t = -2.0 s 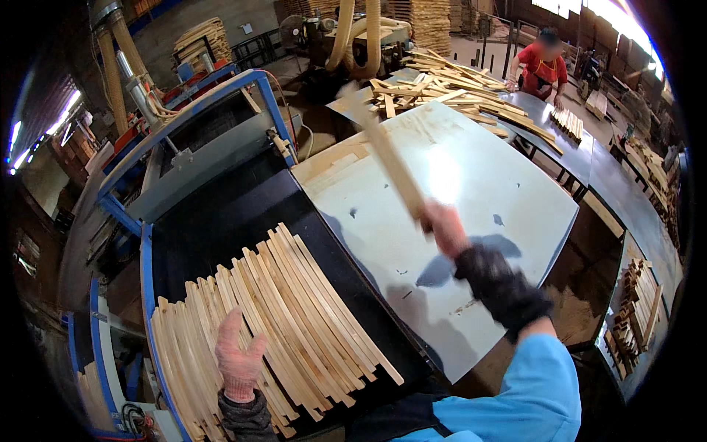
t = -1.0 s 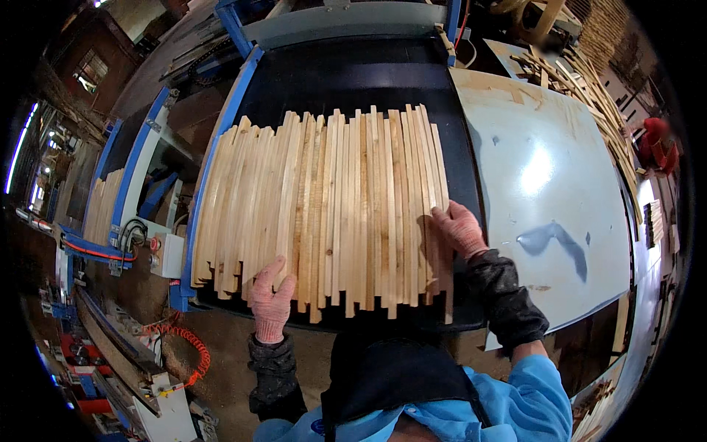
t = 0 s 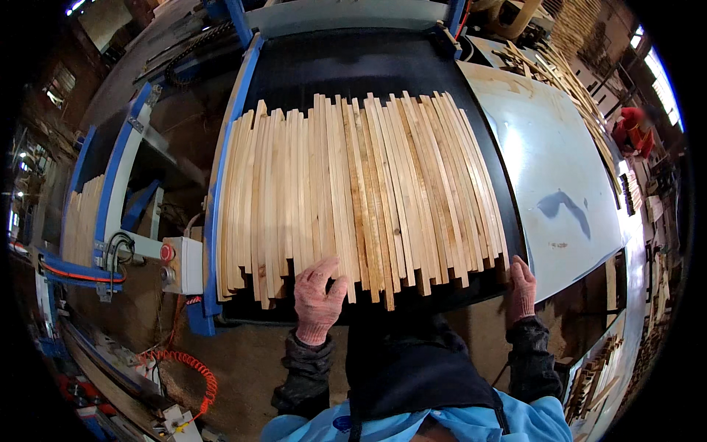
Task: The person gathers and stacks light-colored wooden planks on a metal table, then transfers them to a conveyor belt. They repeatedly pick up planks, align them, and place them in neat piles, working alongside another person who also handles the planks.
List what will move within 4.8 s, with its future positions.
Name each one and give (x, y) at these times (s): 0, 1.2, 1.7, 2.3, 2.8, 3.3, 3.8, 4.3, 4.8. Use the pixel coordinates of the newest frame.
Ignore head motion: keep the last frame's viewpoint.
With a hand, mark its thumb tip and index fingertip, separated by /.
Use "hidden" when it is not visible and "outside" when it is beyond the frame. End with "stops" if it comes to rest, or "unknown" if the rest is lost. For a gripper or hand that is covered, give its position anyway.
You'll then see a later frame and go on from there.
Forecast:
row of light wooden planks: (359, 197) (401, 185) stops
left hand: (344, 280)/(335, 262) (474, 332)/(476, 315) (542, 363)/(543, 350) (571, 335)/(571, 326) (585, 317)/(584, 311) (606, 298)/(604, 293) (613, 296)/(610, 292) (622, 273)/(619, 272) (619, 256)/(615, 254)
right hand: (516, 265)/(513, 257) (477, 365)/(472, 368) (499, 386)/(497, 392) (517, 376)/(513, 379) (516, 366)/(510, 369) (544, 345)/(544, 347) (577, 318)/(576, 320) (587, 313)/(585, 313) (601, 291)/(601, 292)

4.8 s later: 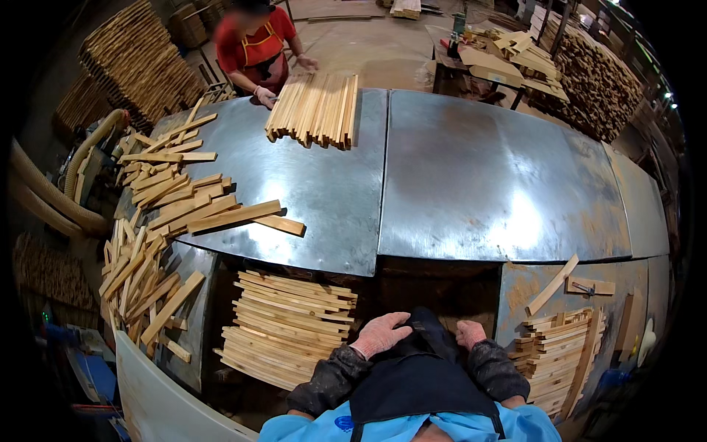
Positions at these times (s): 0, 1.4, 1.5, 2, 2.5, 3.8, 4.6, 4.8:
long golden wooden plank: hidden (364, 120) (364, 120) (364, 120) (364, 120) (364, 120) (346, 128) (373, 120)
left hand: (409, 330)/(406, 314) (451, 282)/(435, 275) (453, 280)/(437, 275) (453, 280)/(438, 273) (450, 282)/(435, 276) (411, 294)/(399, 292) (393, 257)/(384, 257) (399, 250)/(393, 247)
right hand: (458, 324)/(458, 327) (465, 247)/(461, 255) (465, 246)/(461, 255) (465, 245)/(458, 254) (467, 243)/(459, 254) (393, 210)/(395, 196) (388, 225)/(387, 220) (401, 227)/(398, 225)

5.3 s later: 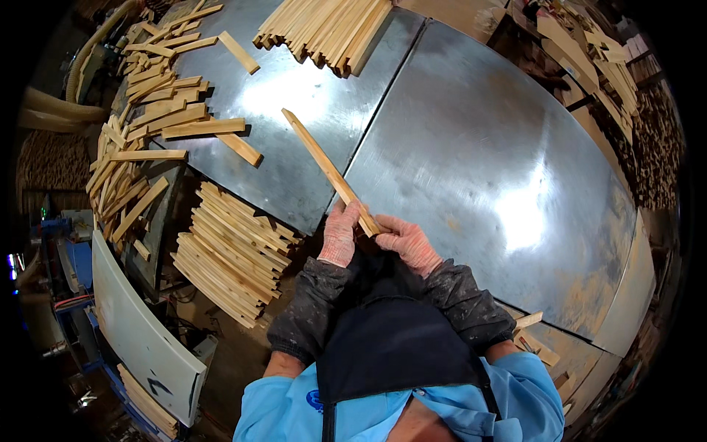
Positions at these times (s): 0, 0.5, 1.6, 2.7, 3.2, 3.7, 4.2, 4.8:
long golden wooden plank: (333, 173) (380, 251) (500, 168) hidden hidden hidden hidden hidden
batch of light wooden planks: (326, 28) (326, 28) (326, 28) (389, 98) (417, 144) (438, 174) (437, 176) (432, 178)
left hand: (354, 202)/(357, 196) (356, 228)/(360, 213) (377, 238)/(374, 226) (334, 77)/(315, 76) (369, 128)/(356, 123) (425, 199)/(422, 164) (446, 224)/(444, 191) (443, 221)/(442, 184)
right hand: (378, 238)/(374, 219) (395, 246)/(388, 225) (458, 192)/(463, 189) (443, 137)/(451, 138) (469, 192)/(474, 199) (470, 227)/(487, 232) (474, 151)/(484, 135) (484, 110)/(494, 98)

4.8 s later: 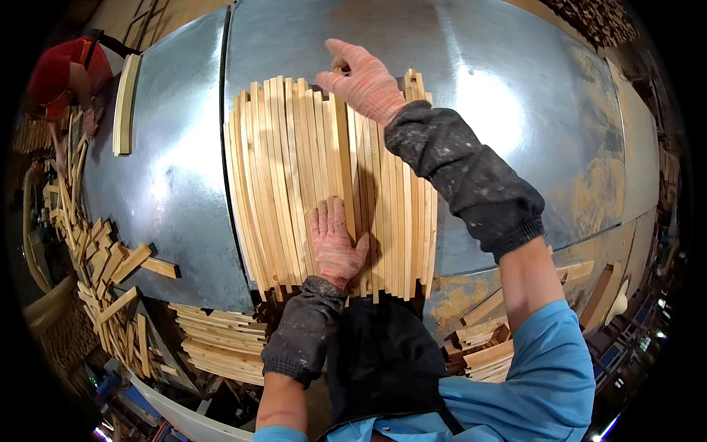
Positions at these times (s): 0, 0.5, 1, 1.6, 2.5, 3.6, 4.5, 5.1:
batch of light wooden planks: (329, 186) (329, 186) (329, 186) (329, 186) (332, 188) (337, 187) (342, 193) (326, 195)
tan wooden planks: (344, 155) (353, 161) (374, 166) (399, 107) (306, 218) stops
left hand: (365, 233)/(337, 198) (384, 236)/(356, 208) (405, 243)/(360, 210) (410, 212)/(372, 168) (388, 283)/(376, 270) (376, 243)/(369, 214) (396, 242)/(389, 205) (295, 262)/(293, 239)
right hand: (324, 77)/(337, 45) (391, 93)/(387, 75) (392, 95)/(385, 66) outside (393, 212)/(426, 177) (418, 223)/(443, 183) (415, 224)/(441, 182) (375, 224)/(401, 184)

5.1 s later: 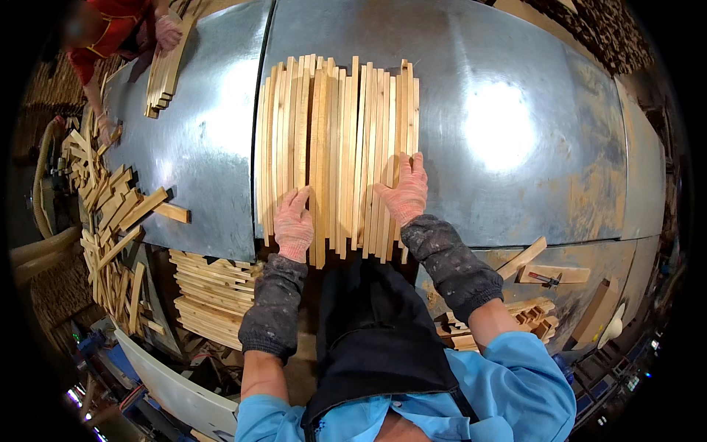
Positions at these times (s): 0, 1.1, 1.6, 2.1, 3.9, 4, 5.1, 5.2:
thin pale wooden plank: hidden (368, 153) (364, 168) (381, 236) hidden hidden hidden hidden
left hand: (303, 212)/(305, 190) (366, 229)/(354, 208) (369, 271)/(357, 266) (349, 316)/(347, 302) (402, 241)/(388, 221) (404, 237)/(389, 218) (392, 232)/(381, 212) (377, 231)/(364, 211)
right hand: (379, 187)/(405, 155) (365, 113)/(365, 97) (366, 119)/(361, 101) (434, 127)/(430, 112) (403, 202)/(412, 192) (404, 202)/(413, 193) (393, 204)/(403, 194) (392, 202)/(400, 195)

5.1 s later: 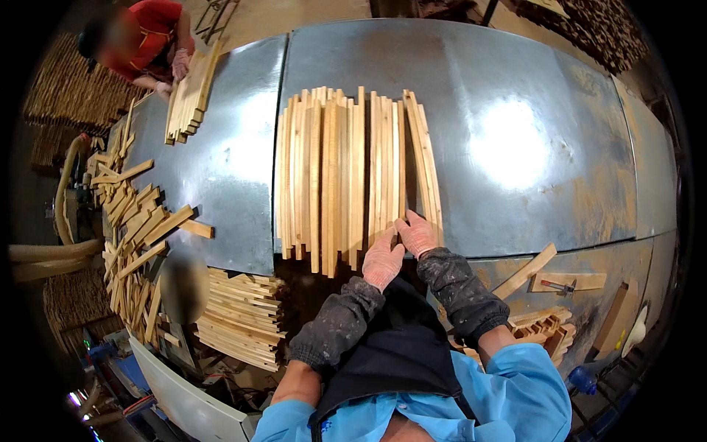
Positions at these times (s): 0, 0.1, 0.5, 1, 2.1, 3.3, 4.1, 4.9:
tan wooden planks: (330, 188) (330, 188) (337, 179) (335, 181) (283, 228) (237, 317) hidden hidden
left hand: (400, 245)/(390, 228) (386, 244)/(373, 226) (344, 228)/(312, 210) (349, 227)/(330, 213) (297, 247)/(288, 236) (247, 317)/(227, 325) (230, 282)/(229, 276) (289, 190)/(273, 176)
right hand: (401, 220)/(410, 211) (400, 218)/(409, 213) (415, 220)/(420, 224) (366, 229)/(374, 228) (344, 247)/(348, 235) (310, 306)/(320, 294) (423, 227)/(439, 215) (402, 183)/(420, 170)

